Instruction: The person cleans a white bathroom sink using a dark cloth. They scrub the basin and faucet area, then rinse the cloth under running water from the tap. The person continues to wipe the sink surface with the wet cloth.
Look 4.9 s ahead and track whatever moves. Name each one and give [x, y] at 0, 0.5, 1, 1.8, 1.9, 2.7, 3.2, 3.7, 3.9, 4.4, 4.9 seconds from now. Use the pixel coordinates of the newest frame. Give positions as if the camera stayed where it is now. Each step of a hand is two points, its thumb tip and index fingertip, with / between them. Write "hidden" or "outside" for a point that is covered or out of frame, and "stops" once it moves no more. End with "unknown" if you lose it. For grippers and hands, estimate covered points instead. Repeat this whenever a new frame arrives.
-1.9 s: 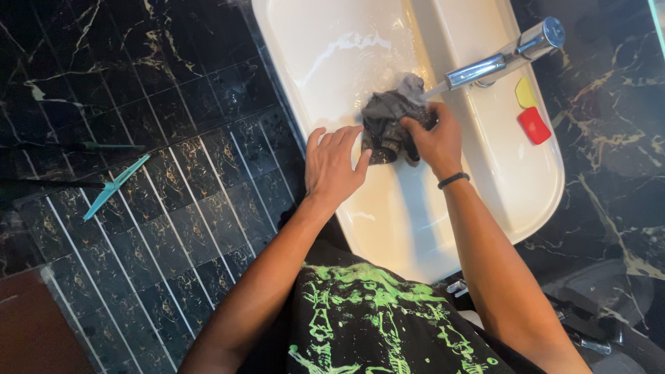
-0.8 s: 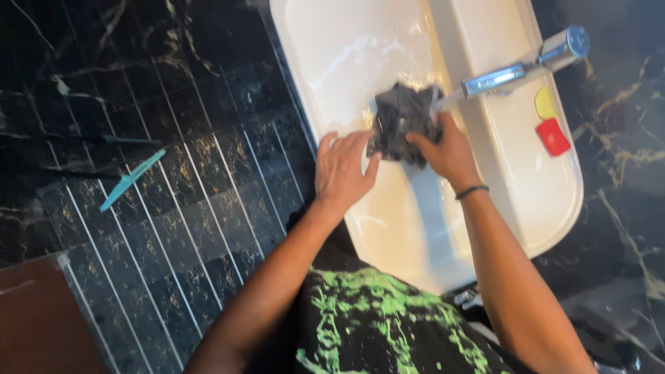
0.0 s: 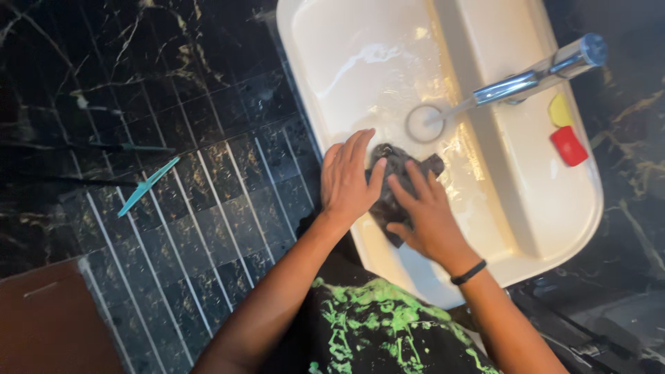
dark gray cloth: [400, 190] [394, 184] [396, 206] [403, 202] [402, 201] [397, 204] [397, 216] [398, 199] [403, 217] [392, 210] [412, 192]
left hand: [382, 160]/[370, 129] [380, 161]/[372, 137] [381, 158]/[376, 137] [379, 157]/[375, 139] [379, 157]/[375, 139] [379, 158]/[375, 140] [379, 157]/[375, 138] [379, 158]/[374, 140] [384, 155]/[378, 135] [377, 160]/[374, 141] [378, 160]/[374, 142]
right hand: [392, 227]/[392, 176] [399, 205]/[394, 175] [398, 226]/[401, 182] [418, 239]/[416, 185] [412, 235]/[413, 181] [402, 217]/[393, 181] [396, 252]/[387, 231] [373, 227]/[377, 194] [403, 239]/[395, 208] [372, 238]/[377, 204] [409, 206]/[406, 180]

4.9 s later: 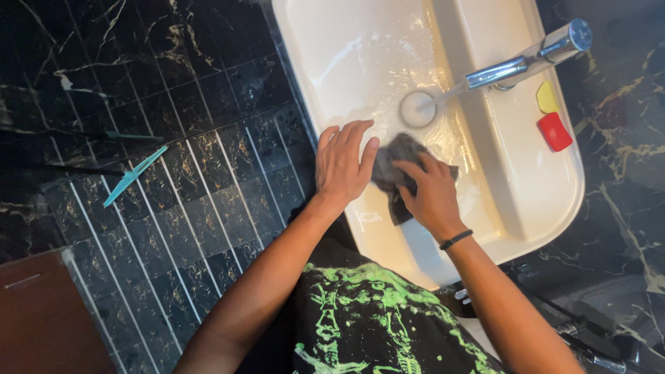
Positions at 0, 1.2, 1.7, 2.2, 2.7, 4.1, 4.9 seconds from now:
dark gray cloth: [405, 175] [419, 115] [415, 112] [422, 107] [422, 104] [390, 135] [396, 180]
left hand: [374, 140]/[369, 122] [372, 137]/[371, 122] [371, 137]/[370, 123] [374, 137]/[372, 123] [373, 137]/[372, 122] [373, 137]/[363, 108] [378, 139]/[371, 117]
right hand: [402, 189]/[399, 162] [426, 120]/[441, 95] [409, 120]/[444, 86] [399, 146]/[412, 112] [408, 137]/[413, 118] [402, 161]/[403, 135] [379, 211]/[381, 165]

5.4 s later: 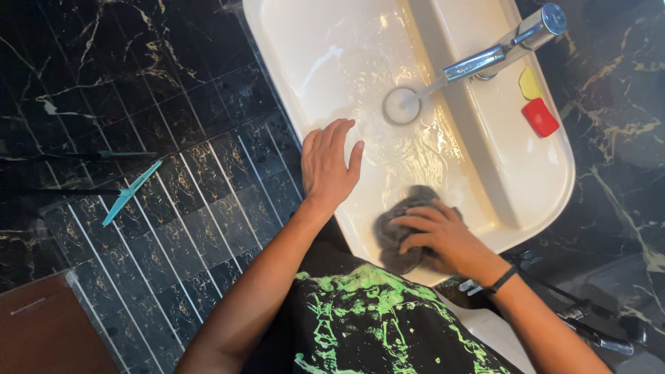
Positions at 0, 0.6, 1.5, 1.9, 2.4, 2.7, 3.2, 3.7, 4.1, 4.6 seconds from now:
dark gray cloth: [410, 229] [423, 213] [361, 190] [350, 136] [429, 184] [373, 188] [334, 65] [347, 113] [398, 164] [422, 187]
left hand: [360, 143]/[352, 122] [359, 145]/[351, 124] [348, 140]/[340, 114] [353, 143]/[336, 115] [335, 92]/[322, 71] [323, 77]/[305, 52] [332, 81]/[309, 55] [346, 88]/[332, 58] [343, 86]/[327, 66] [340, 84]/[326, 71]
right hand: [425, 260]/[405, 248] [436, 236]/[424, 210] [366, 209]/[351, 182] [338, 148]/[332, 120] [429, 196]/[427, 166] [365, 210]/[364, 174] [332, 75]/[321, 42] [338, 128]/[325, 104] [397, 183]/[389, 153] [406, 206]/[415, 174]

